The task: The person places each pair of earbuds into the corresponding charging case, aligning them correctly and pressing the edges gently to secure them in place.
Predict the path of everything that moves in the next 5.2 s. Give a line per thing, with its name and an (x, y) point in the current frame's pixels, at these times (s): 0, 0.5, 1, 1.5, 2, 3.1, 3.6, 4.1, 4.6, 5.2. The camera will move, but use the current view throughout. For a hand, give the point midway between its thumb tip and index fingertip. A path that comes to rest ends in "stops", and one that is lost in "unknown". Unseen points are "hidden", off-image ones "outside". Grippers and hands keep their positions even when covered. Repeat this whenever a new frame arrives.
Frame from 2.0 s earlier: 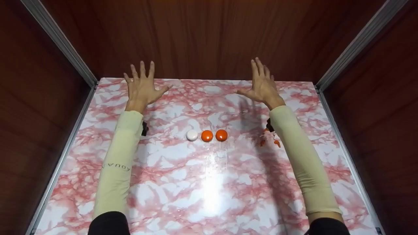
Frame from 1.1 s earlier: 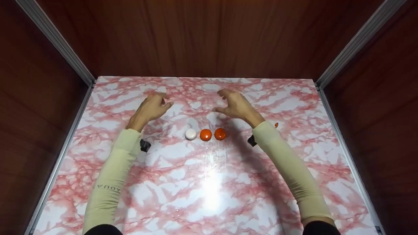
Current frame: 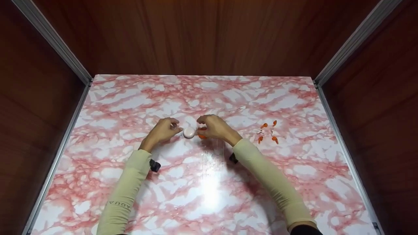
white round earbud charging case: (189, 132) (190, 132) (189, 132) (190, 126) (202, 117) (216, 113) (217, 111) stops
left hand: (185, 124) (190, 127) (190, 128) (193, 122) (205, 113) (220, 112) stops
right hand: (200, 126) (195, 134) (194, 134) (195, 126) (207, 115) (221, 108) (222, 105) (223, 104) stops

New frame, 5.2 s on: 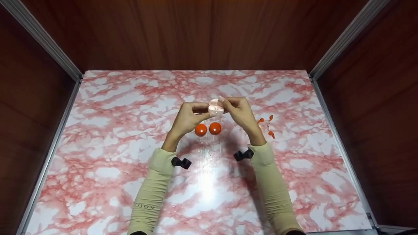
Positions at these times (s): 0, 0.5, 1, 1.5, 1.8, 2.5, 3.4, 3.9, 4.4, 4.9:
right hand: (222, 101) (224, 100) (242, 102) (259, 110) (267, 115) (272, 127) (271, 125) (271, 126) (273, 129) (272, 122)

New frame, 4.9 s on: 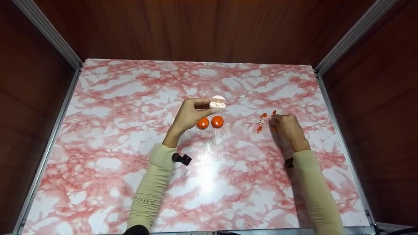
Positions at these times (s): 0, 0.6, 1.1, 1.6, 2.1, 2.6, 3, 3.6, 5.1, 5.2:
white earbud: hidden (263, 112) (255, 106) (248, 102) (244, 99) (241, 98) (236, 98) (233, 98) (228, 104) (227, 106)
right hand: (275, 118) (265, 109) (259, 103) (252, 99) (248, 97) (244, 96) (239, 97) (237, 96) (232, 104) (231, 105)

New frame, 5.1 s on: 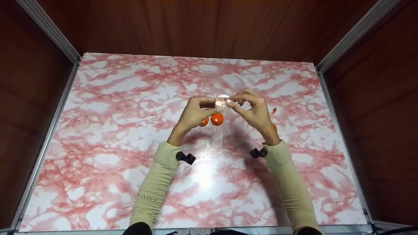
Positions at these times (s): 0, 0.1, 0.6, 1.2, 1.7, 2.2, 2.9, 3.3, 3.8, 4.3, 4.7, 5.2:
right hand: (232, 101) (231, 102) (228, 103) (226, 105) (227, 103) (226, 104) (228, 102) (227, 104) (227, 103) (228, 102) (230, 102) (248, 100)

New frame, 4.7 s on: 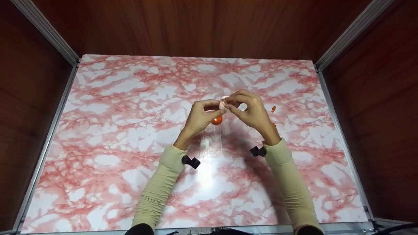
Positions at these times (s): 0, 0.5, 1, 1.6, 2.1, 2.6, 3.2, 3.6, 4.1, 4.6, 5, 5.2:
white earbud: hidden hidden (258, 119) hidden hidden (258, 119) (257, 119) (257, 120) (260, 113) (251, 105) (242, 102) (240, 101)
left hand: (229, 105) (221, 104) stops
right hand: (228, 101) (246, 99) (260, 109) (263, 118) (262, 119) (263, 119) (261, 118) (261, 119) (264, 114) (255, 104) (248, 100) (245, 99)

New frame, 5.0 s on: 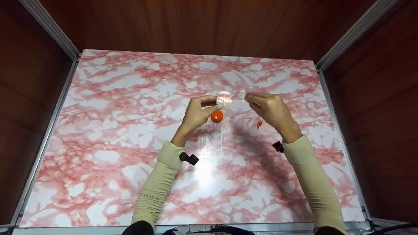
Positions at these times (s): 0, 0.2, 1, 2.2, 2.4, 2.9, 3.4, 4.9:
white round earbud charging case: (224, 99) (224, 100) (224, 100) (223, 102) (224, 102) (226, 102) (224, 105) (205, 103)
white earbud: (244, 100) (242, 99) (234, 99) (227, 102) (225, 101) hidden hidden hidden
left hand: (224, 101) (224, 101) (224, 101) (227, 103) (227, 103) (226, 103) (226, 105) (206, 100)
right hand: (250, 99) (247, 98) (239, 97) (232, 102) (232, 103) (237, 92) (231, 97) (212, 102)

